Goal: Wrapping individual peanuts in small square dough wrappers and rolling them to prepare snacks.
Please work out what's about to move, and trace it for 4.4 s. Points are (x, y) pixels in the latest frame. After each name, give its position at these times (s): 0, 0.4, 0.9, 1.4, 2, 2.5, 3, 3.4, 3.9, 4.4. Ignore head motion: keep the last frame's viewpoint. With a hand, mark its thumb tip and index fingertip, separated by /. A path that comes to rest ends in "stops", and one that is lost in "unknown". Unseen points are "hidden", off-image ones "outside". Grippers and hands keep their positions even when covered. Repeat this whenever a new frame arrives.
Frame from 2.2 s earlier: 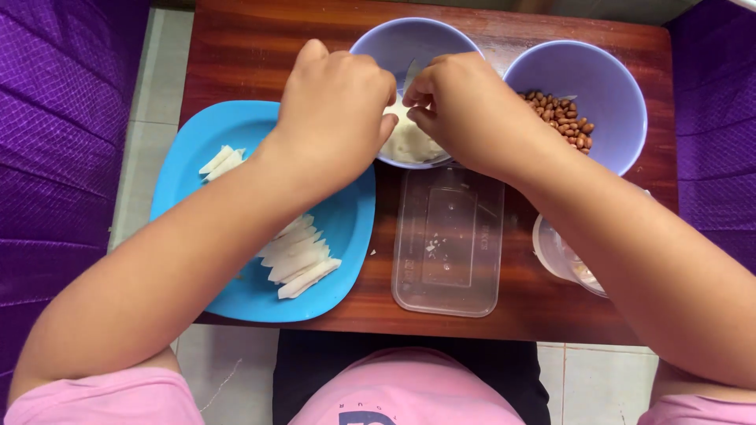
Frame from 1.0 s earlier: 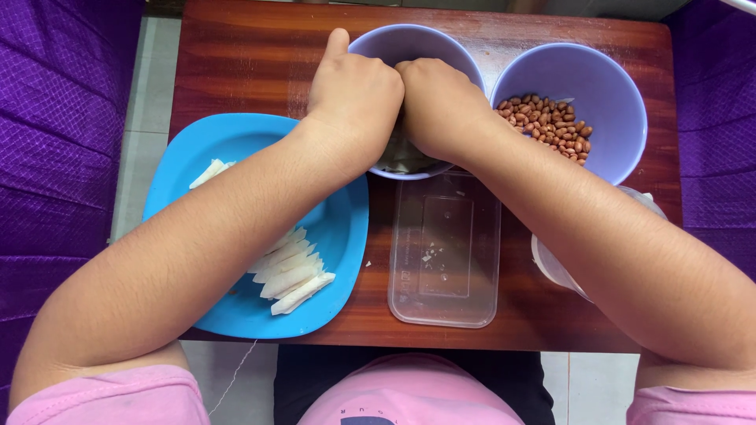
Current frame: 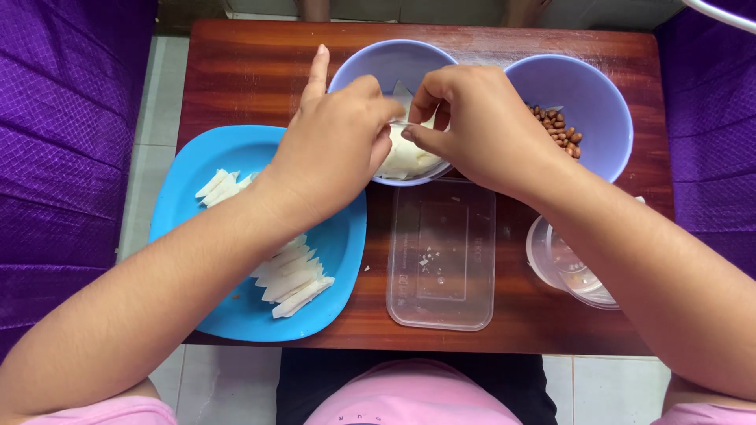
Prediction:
small square dough wrapper: (402, 124) (434, 156) (465, 290) (461, 291) (455, 294) (446, 274) (445, 272) (458, 276) (468, 271) (468, 271)
left hand: (384, 124)/(396, 126) (404, 161)/(416, 160) (442, 286)/(447, 288) (433, 303)/(427, 299) (455, 314)/(451, 283) (416, 284)/(436, 277) (431, 294)/(443, 278) (451, 328)/(459, 305) (513, 196)/(504, 194) (492, 139)/(499, 159)
right hand: (411, 133)/(420, 130) (428, 159)/(436, 158) (486, 286)/(478, 273) (472, 292)/(461, 273) (476, 321)/(465, 304) (465, 304)/(452, 287) (454, 308)/(452, 282) (483, 327)/(479, 300) (598, 187)/(590, 166) (542, 170)/(528, 163)

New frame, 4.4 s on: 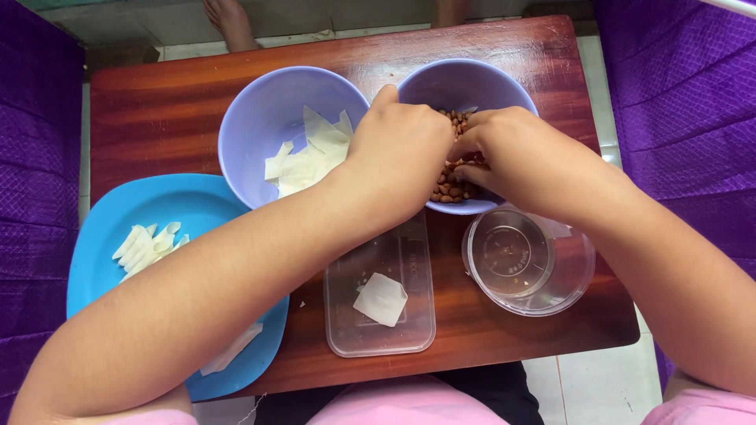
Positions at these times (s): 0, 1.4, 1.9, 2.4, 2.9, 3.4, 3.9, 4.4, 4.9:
reddish-brown peanut: hidden (402, 341) (387, 319) (387, 308) hidden hidden hidden hidden hidden
left hand: (413, 149)/(424, 167) (396, 339)/(403, 334) (372, 319)/(376, 306) (363, 313)/(374, 295) (376, 320)/(380, 301) (369, 315)/(381, 299) (372, 317)/(379, 299) (372, 315)/(378, 286) (376, 328)/(372, 336)
right hand: (461, 176)/(447, 170) (409, 360)/(404, 335) (394, 326)/(390, 316) (391, 312)/(391, 306) (389, 314)/(388, 307) (391, 314)/(388, 307) (387, 316)/(386, 307) (385, 320)/(382, 307) (393, 311)/(385, 301)

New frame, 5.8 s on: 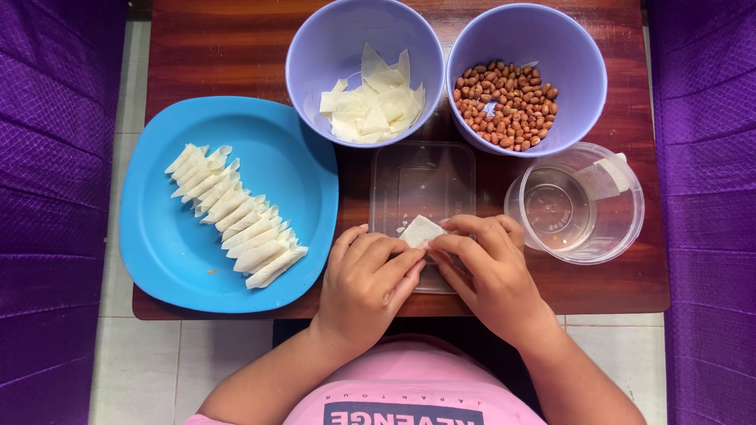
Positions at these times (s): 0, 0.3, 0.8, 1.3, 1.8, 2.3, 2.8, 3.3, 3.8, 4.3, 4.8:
left hand: (416, 257)/(420, 254) (417, 256)/(419, 255) (419, 259)/(418, 247) (418, 258)/(416, 246) (418, 256)/(415, 245) (416, 251)/(414, 243) (415, 250)/(412, 245) (415, 251)/(415, 239) (414, 251)/(416, 231) (413, 248)/(415, 238) (415, 250)/(413, 243)
right hand: (435, 251)/(439, 242) (430, 254)/(430, 243) (427, 253)/(428, 242) (430, 253)/(429, 241) (430, 251)/(429, 240) (432, 249)/(427, 238) (431, 251)/(428, 242) (429, 248)/(427, 237) (430, 251)/(421, 236) (430, 248)/(427, 238) (430, 248)/(429, 239)

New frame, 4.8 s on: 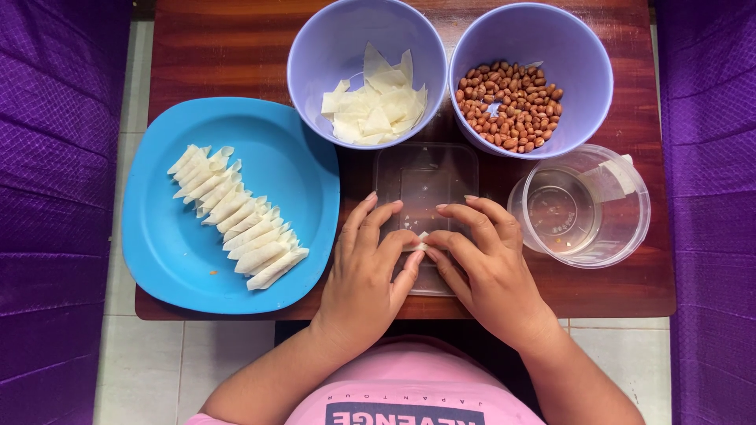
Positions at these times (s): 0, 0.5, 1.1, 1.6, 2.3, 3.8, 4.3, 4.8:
small square dough wrapper: (419, 244) (416, 248) (415, 249) (418, 249) (420, 249) (421, 265) (427, 272) (378, 302)
left hand: (417, 251)/(415, 244) (417, 251)/(414, 244) (416, 252)/(414, 245) (416, 251)/(416, 245) (422, 255)/(418, 242) (426, 267)/(425, 261) (426, 273)/(428, 267) (383, 303)/(380, 300)
right hand: (431, 250)/(431, 240) (431, 253)/(433, 243) (432, 252)/(430, 241) (433, 252)/(431, 239) (436, 256)/(434, 237) (437, 271)/(437, 258) (437, 278)/(436, 264) (397, 305)/(390, 297)

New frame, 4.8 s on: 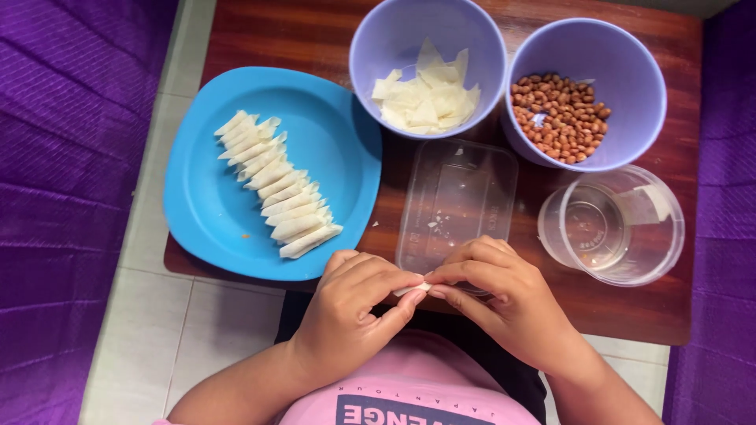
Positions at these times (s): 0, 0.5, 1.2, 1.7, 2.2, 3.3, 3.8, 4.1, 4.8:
small square dough wrapper: (417, 288) (311, 283) (234, 181) (258, 176) (258, 175) hidden hidden hidden hidden
left hand: (423, 289)/(420, 286) (324, 278)/(316, 279) (239, 180)/(238, 185) (247, 174)/(252, 183) (252, 174)/(255, 178) (288, 185)/(283, 176) (414, 99)/(411, 96) (403, 87)/(412, 85) (407, 76)/(421, 75)
right hand: (434, 294)/(428, 285) (325, 284)/(321, 273) (247, 178)/(245, 174) (263, 170)/(268, 174) (270, 170)/(261, 173) (341, 190)/(334, 176) (452, 102)/(436, 78) (454, 94)/(438, 97) (471, 80)/(452, 91)

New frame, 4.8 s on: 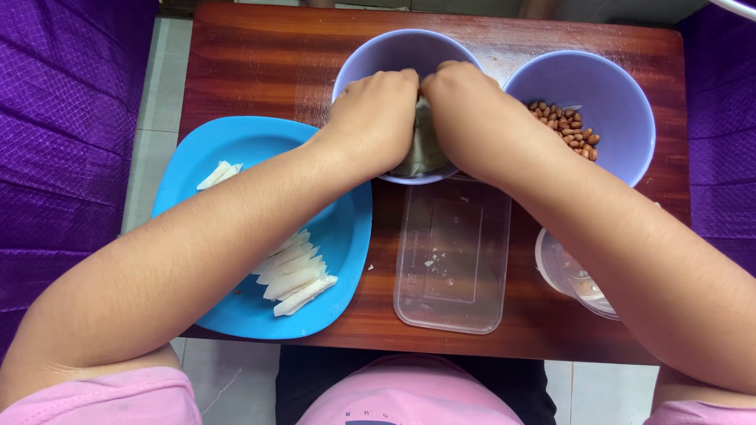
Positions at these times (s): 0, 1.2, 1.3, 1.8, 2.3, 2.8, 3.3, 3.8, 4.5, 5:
small square dough wrapper: hidden hidden hidden hidden (425, 142) (471, 314) (460, 284) (460, 277) (458, 270) (458, 267)
left hand: (390, 108)/(404, 105) (391, 137)/(385, 111) (402, 138)/(380, 126) (374, 128)/(376, 141) (424, 135)/(402, 157) (443, 335)/(460, 323) (431, 297)/(450, 278) (452, 299)/(454, 283) (452, 299)/(456, 263) (438, 315)/(440, 265)
right hand: (455, 108)/(436, 119) (453, 123)/(428, 93) (430, 130)/(421, 100) (437, 126)/(423, 122) (434, 128)/(437, 133) (498, 301)/(498, 292) (495, 307)/(488, 288) (490, 306)/(484, 282) (468, 308)/(469, 287) (473, 305)/(461, 285)

